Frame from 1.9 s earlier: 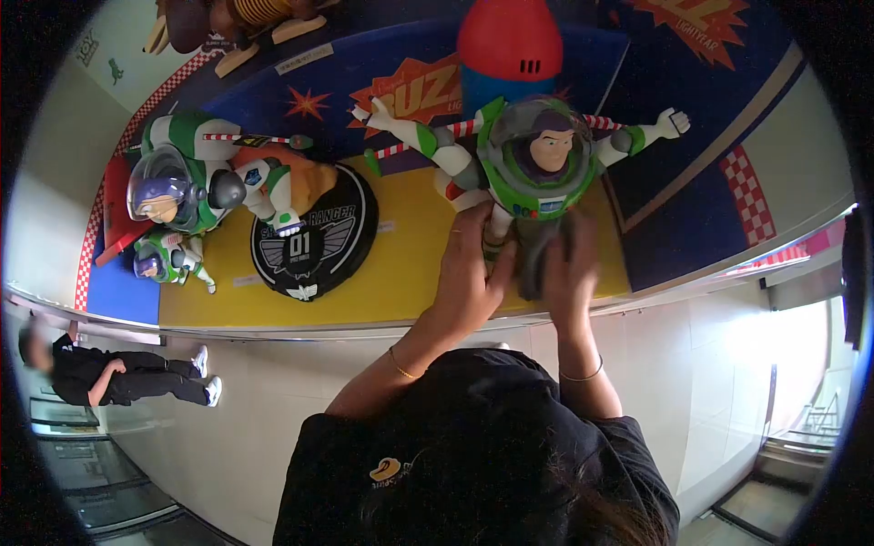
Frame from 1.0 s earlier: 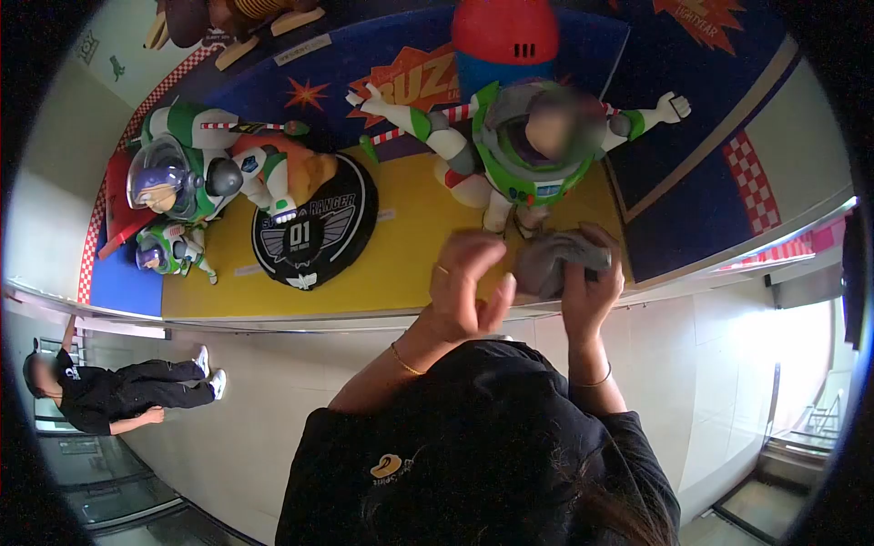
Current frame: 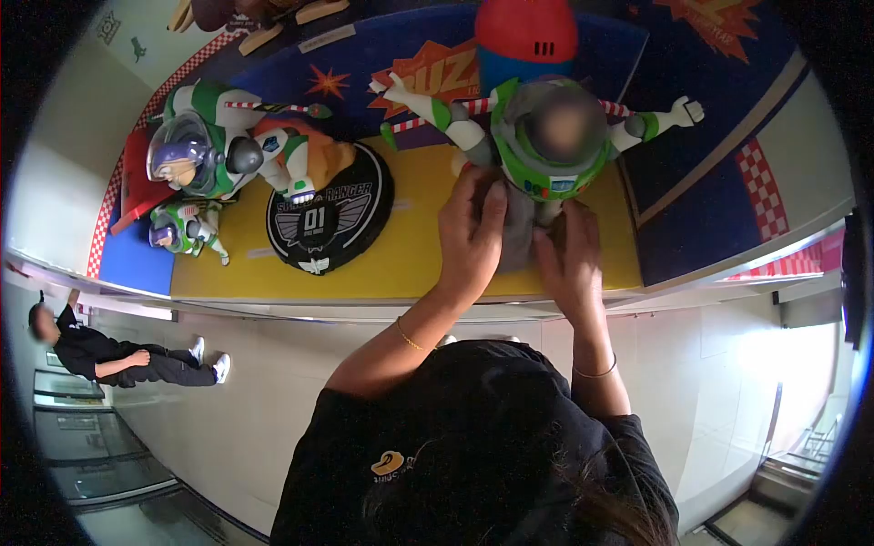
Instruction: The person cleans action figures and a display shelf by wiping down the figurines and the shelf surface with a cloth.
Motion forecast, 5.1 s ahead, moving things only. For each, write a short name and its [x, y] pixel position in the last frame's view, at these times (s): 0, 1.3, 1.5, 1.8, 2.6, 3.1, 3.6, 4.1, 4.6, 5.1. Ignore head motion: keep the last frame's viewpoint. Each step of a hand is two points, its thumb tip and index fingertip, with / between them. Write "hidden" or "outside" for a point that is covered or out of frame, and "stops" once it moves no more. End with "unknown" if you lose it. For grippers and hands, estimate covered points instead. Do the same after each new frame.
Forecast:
gray cleaning cloth: [511, 224] [519, 272] [534, 260] [596, 215] [542, 197] [529, 223] [537, 233] [558, 239] [606, 251] outside
left hand: [499, 192]/[503, 174] [515, 284]/[518, 260] [520, 273]/[528, 242] [514, 226]/[506, 171] [526, 236]/[521, 185] [520, 239]/[518, 193] [504, 234]/[512, 193] [505, 237]/[509, 188] [509, 236]/[510, 190] [516, 234]/[512, 190]
right hand: [552, 233]/[563, 197] [535, 287]/[533, 254] [555, 275]/[560, 244] [634, 218]/[656, 187] [496, 215]/[486, 189] [524, 237]/[508, 223] [551, 248]/[540, 221] [575, 241]/[578, 207] [606, 253]/[632, 226] unknown

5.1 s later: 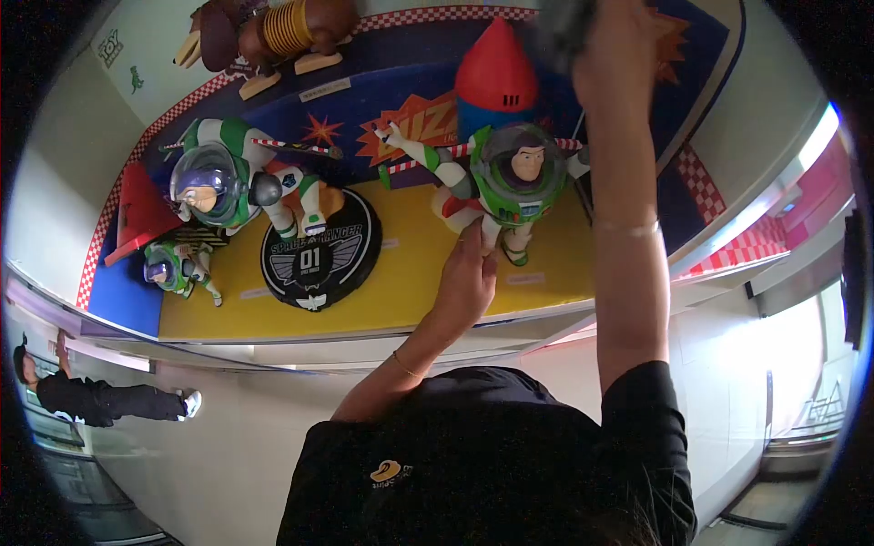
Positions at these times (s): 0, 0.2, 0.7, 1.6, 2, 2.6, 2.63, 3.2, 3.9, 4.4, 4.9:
gray cleaning cloth: [561, 31] [462, 41] [471, 41] [484, 55] [541, 39] [477, 29] [474, 30] [562, 25] [484, 282] [404, 281] [407, 192]
left hand: [494, 260]/[488, 221] [493, 262]/[487, 224] [491, 257]/[488, 223] [489, 257]/[487, 224] [489, 256]/[486, 225] [491, 255]/[485, 219] [490, 255]/[485, 220] [490, 257]/[487, 229] [454, 302]/[449, 271] [388, 278]/[391, 262] [443, 218]/[438, 204]
right hand: outside [435, 31]/[438, 26] [456, 49]/[458, 18] [507, 75]/[470, 40] [580, 58]/[564, 37] [509, 8]/[485, 22] [507, 11]/[483, 26] [621, 3]/outside [503, 284]/[495, 259] [523, 259]/[520, 240] [516, 268]/[513, 251]

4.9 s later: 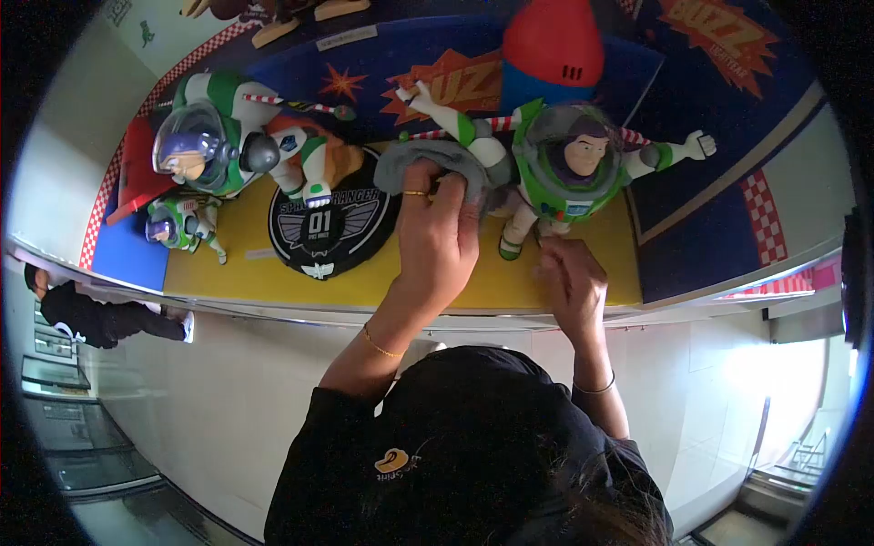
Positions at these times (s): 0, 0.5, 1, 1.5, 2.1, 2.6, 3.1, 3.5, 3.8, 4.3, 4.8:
gray cleaning cloth: [434, 164] [478, 223] [567, 291] [600, 231] [595, 247] [590, 261] [490, 290] [476, 257] [471, 269] [455, 239] [465, 234]
left hand: [474, 199]/[470, 182] [497, 265]/[492, 256] [548, 316]/[552, 294] [512, 281]/[513, 257] [506, 276]/[508, 258] [505, 277]/[507, 260] [485, 282]/[484, 250] [485, 298]/[483, 262] [458, 270]/[466, 245] [441, 196]/[443, 178] [440, 197]/[436, 177]
right hand: [548, 263]/[548, 243] [547, 267]/[545, 245] [567, 303]/[572, 271] [605, 271]/[609, 234] [586, 197]/[586, 167] [592, 295]/[590, 269] [501, 322]/[491, 295] [491, 305]/[482, 271] [559, 315]/[553, 305] [574, 287]/[566, 277] [575, 286]/[566, 274]

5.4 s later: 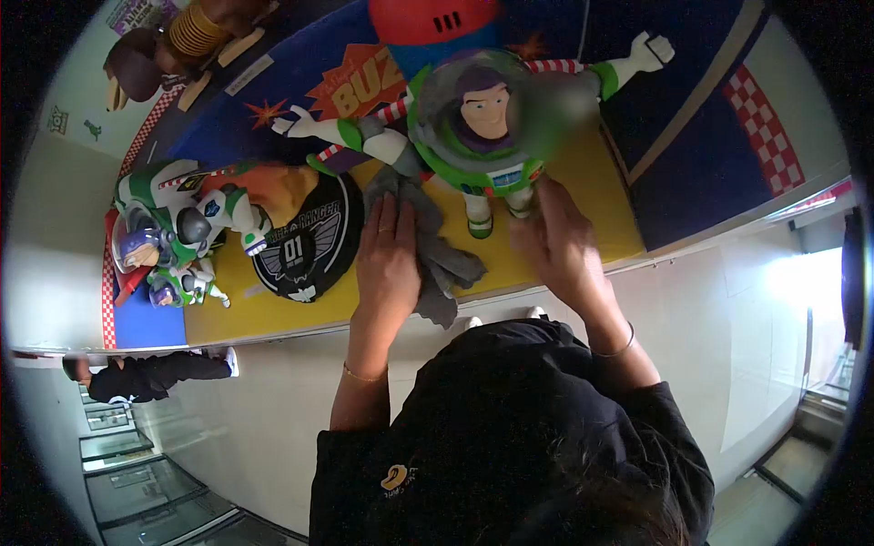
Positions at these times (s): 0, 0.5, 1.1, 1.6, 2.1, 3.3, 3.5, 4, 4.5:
gray cleaning cloth: [427, 244] [427, 240] [444, 236] [444, 225] [439, 227] [422, 219] [422, 231] [422, 278] [373, 287]
left hand: [407, 243]/[405, 208] [406, 237]/[405, 197] [427, 217]/[426, 173] [423, 213]/[424, 175] [416, 215]/[412, 183] [408, 225]/[399, 196] [406, 241]/[401, 212] [408, 292]/[405, 267] [322, 288]/[299, 266]
right hand: [523, 228]/[536, 173] [516, 214]/[524, 166] [507, 203]/[516, 189] [512, 198]/[518, 189] stops

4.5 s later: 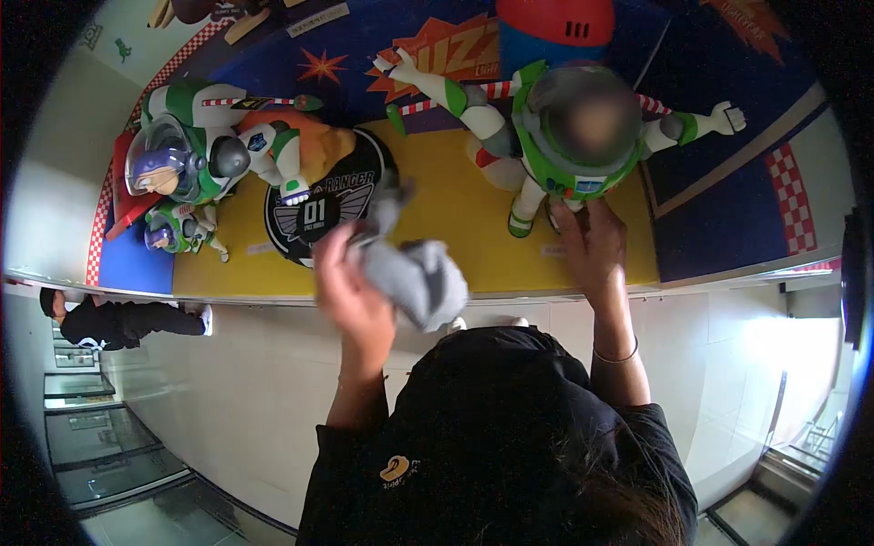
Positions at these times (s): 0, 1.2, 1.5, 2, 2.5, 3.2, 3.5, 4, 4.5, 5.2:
gray cleaning cloth: [407, 266] [426, 256] [338, 290] [302, 199] [323, 226] [392, 189] [401, 191] [399, 229] [402, 272] [394, 199]
left hand: [351, 257]/[332, 228] [410, 281]/[404, 259] [302, 313]/[286, 288] [291, 235]/[283, 212] [303, 272]/[298, 255] [350, 202]/[344, 176] [369, 216]/[367, 192] [379, 269]/[382, 251] [383, 315]/[387, 298] [384, 247]/[387, 221]
right hand: [556, 212]/[566, 203] [559, 205]/[563, 201] [564, 206]/[570, 204] [581, 199]/[591, 178] [607, 213]/[603, 195] [441, 264]/[431, 252] [435, 263]/[428, 255] [440, 266]/[432, 254] [426, 273]/[426, 258] [432, 270]/[434, 259]

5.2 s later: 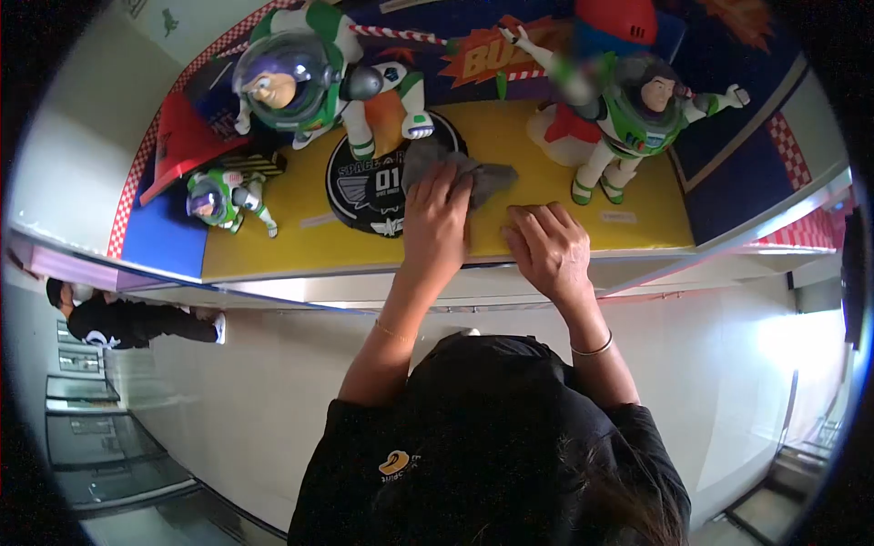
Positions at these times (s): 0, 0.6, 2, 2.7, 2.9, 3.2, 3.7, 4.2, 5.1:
gray cleaning cloth: [462, 173] [486, 224] [639, 224] stops
left hand: [461, 211]/[467, 184] [484, 265]/[495, 245] [505, 367]/[507, 365] [498, 359]/[507, 353] [469, 390]/[472, 384] [452, 412]/[450, 410] [560, 351]/[578, 331] [556, 343]/[580, 334] [519, 337]/[528, 328]
right hand: [513, 228]/[517, 216] [507, 235]/[521, 207] [625, 387]/[623, 386] [599, 372]/[600, 377] [572, 353]/[576, 356] [495, 349]/[498, 339] [642, 347]/[638, 346] [636, 376]/[614, 377] [637, 337]/[631, 327]

